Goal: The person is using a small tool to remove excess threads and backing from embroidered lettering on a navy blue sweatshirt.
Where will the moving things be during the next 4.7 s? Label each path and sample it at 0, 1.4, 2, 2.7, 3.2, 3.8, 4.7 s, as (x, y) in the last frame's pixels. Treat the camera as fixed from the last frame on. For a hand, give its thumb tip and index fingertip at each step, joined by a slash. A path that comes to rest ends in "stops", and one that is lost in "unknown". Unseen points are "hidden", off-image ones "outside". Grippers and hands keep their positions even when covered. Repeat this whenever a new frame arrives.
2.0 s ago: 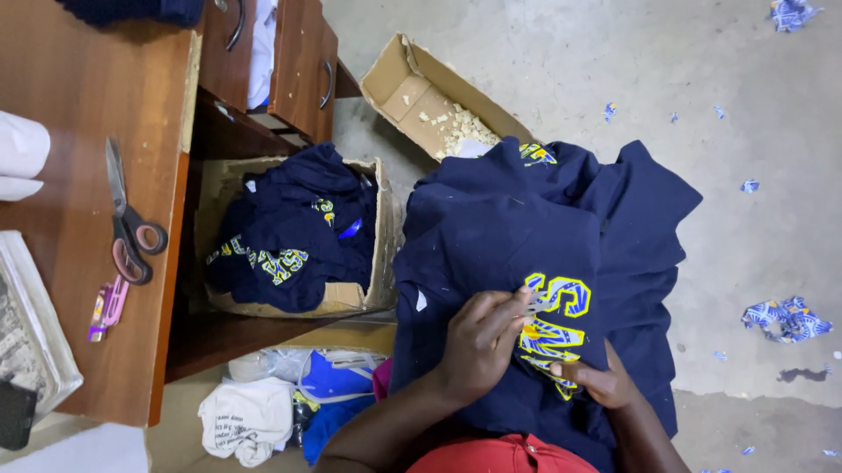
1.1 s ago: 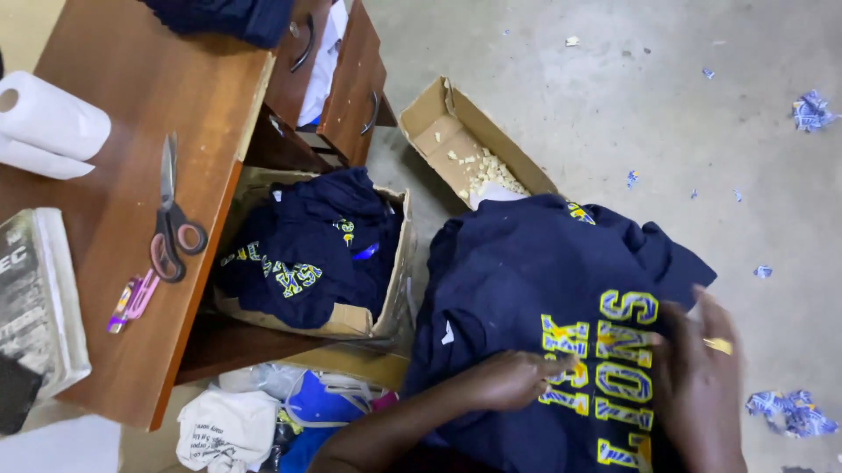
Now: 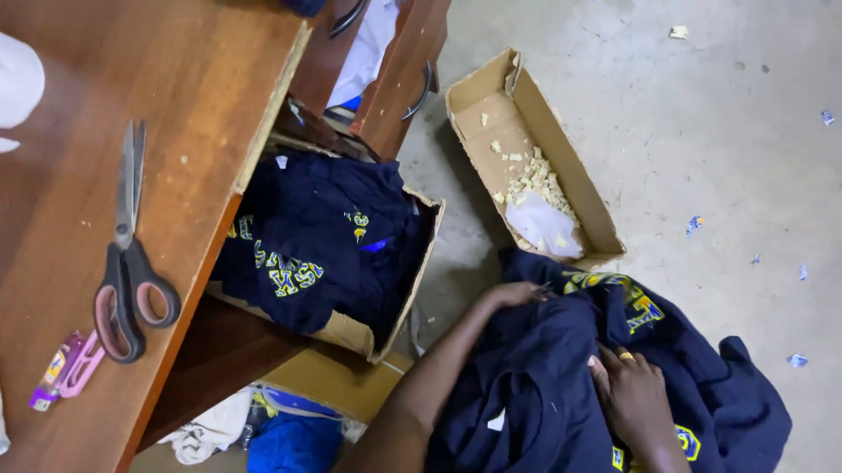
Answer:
navy sweatshirt with ISK LIONS lettering: (572, 407) (666, 351) stops
navy sweatshirt with ISK LIONS lettering: (612, 300) (524, 249) (536, 350) (553, 354) (572, 357) (584, 350) (583, 345)
small metal thread snips: hidden (476, 252) (530, 361) outside (556, 375) (568, 373) (571, 371)
left hand: (557, 303)/(566, 300) (515, 262)/(502, 234) (424, 286)/(434, 273) outside/(612, 461) (546, 382)/(564, 357) (549, 368)/(575, 364) (561, 375)/(576, 356)
right hand: (590, 363)/(593, 343) (554, 245)/(549, 246) (613, 456)/(630, 435) (584, 355)/(589, 353) (598, 390)/(597, 372) stops

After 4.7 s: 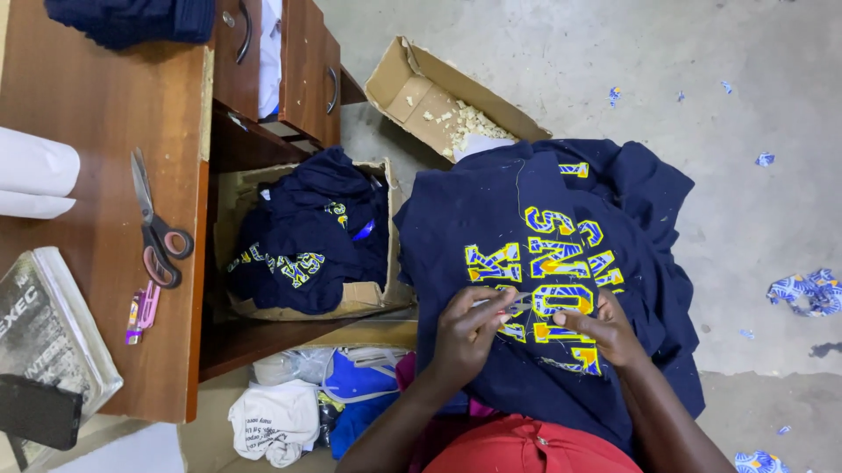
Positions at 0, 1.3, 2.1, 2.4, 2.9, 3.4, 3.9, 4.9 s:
left hand: (505, 313)/(514, 291) (504, 318)/(513, 295) (504, 321)/(518, 304) (504, 321)/(517, 311) (507, 311)/(518, 295) (513, 294)/(530, 290) (519, 306)/(525, 289) (521, 303)/(526, 287)
right hand: (552, 314)/(544, 306) (553, 315)/(542, 293) (560, 293)/(563, 288) (584, 287)/(584, 286) (567, 302)/(561, 293) (567, 308)/(561, 301) stops

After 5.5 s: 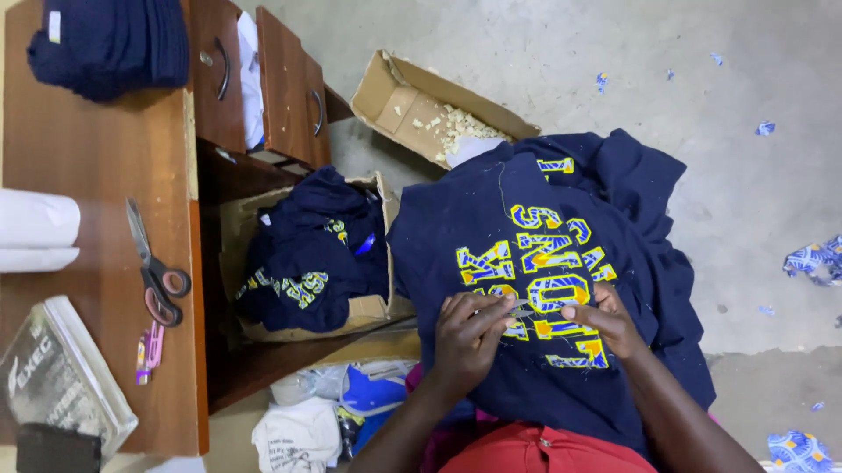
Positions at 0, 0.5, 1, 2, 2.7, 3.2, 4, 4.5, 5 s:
small metal thread snips: (516, 309) (515, 309) (490, 307) (515, 305) (524, 314) (520, 314) (526, 313) (514, 316) (519, 312)
left hand: (509, 317)/(514, 299) (505, 319)/(514, 299) (496, 308)/(495, 285) (510, 309)/(515, 296) (520, 321)/(528, 304) (512, 325)/(517, 304) (520, 319)/(527, 308) (508, 322)/(511, 306) (513, 315)/(519, 303)
right hand: (562, 311)/(547, 298) (563, 312)/(546, 292) (558, 310)/(551, 305) (559, 315)/(551, 308) (562, 311)/(557, 311) (565, 311)/(548, 296) (559, 304)/(554, 311) stops

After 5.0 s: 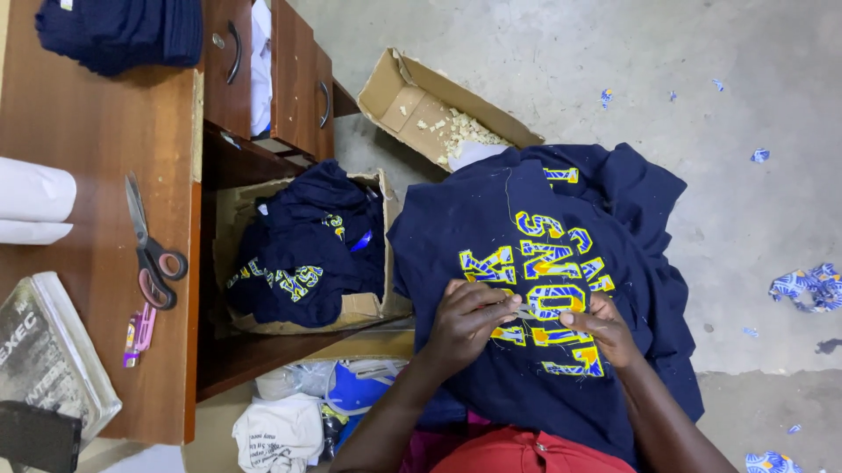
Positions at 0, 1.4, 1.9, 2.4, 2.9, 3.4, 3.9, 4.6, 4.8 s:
right hand: (558, 312)/(551, 313) (560, 311)/(552, 311) (560, 310)/(554, 311) (561, 312)/(551, 311) (561, 311)/(556, 314) (563, 307)/(560, 314) (560, 307)/(559, 312) (568, 301)/(553, 293) (563, 307)/(550, 301)

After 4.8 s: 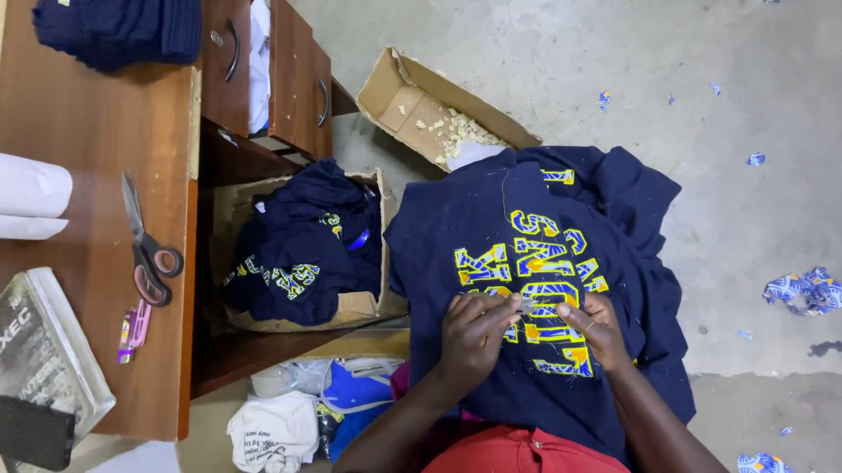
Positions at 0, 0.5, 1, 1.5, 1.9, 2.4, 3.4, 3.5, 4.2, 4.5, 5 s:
left hand: (511, 314)/(520, 298) (521, 327)/(526, 306) (526, 323)/(528, 302) (525, 321)/(530, 303) (516, 319)/(518, 300) (510, 308)/(512, 288) (510, 306)/(510, 284) (510, 307)/(510, 284) (504, 318)/(504, 296) (510, 323)/(513, 302) (520, 325)/(524, 310)
right hand: (558, 307)/(545, 301) (570, 302)/(557, 294) (569, 298)/(556, 304) (568, 299)/(555, 305) (564, 304)/(550, 309) (561, 300)/(571, 295) outside outside (615, 325)/(590, 333) (549, 295)/(543, 303) (556, 294)/(544, 302)

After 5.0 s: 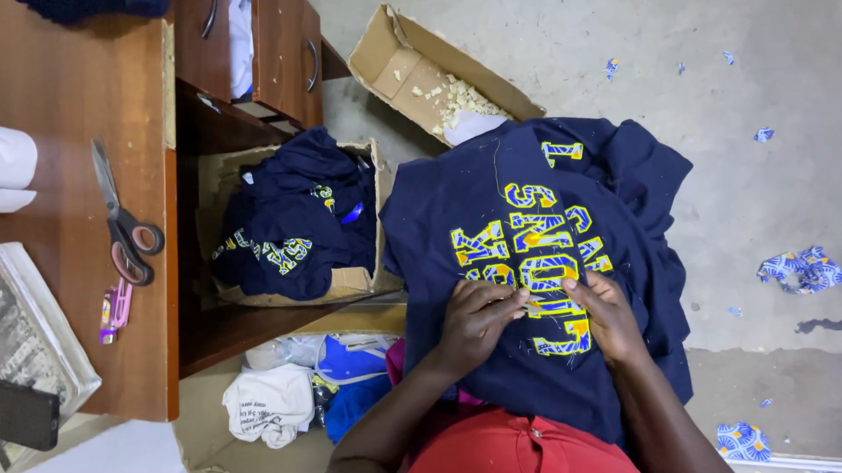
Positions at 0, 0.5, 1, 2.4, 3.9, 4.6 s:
small metal thread snips: (525, 304) (524, 303) (529, 318) (530, 316) (540, 313) (526, 309)
right hand: (560, 280)/(547, 288) (558, 280)/(550, 288) (579, 287)/(572, 315) (583, 296)/(581, 319) (576, 310)/(576, 331) (579, 302)/(576, 320)

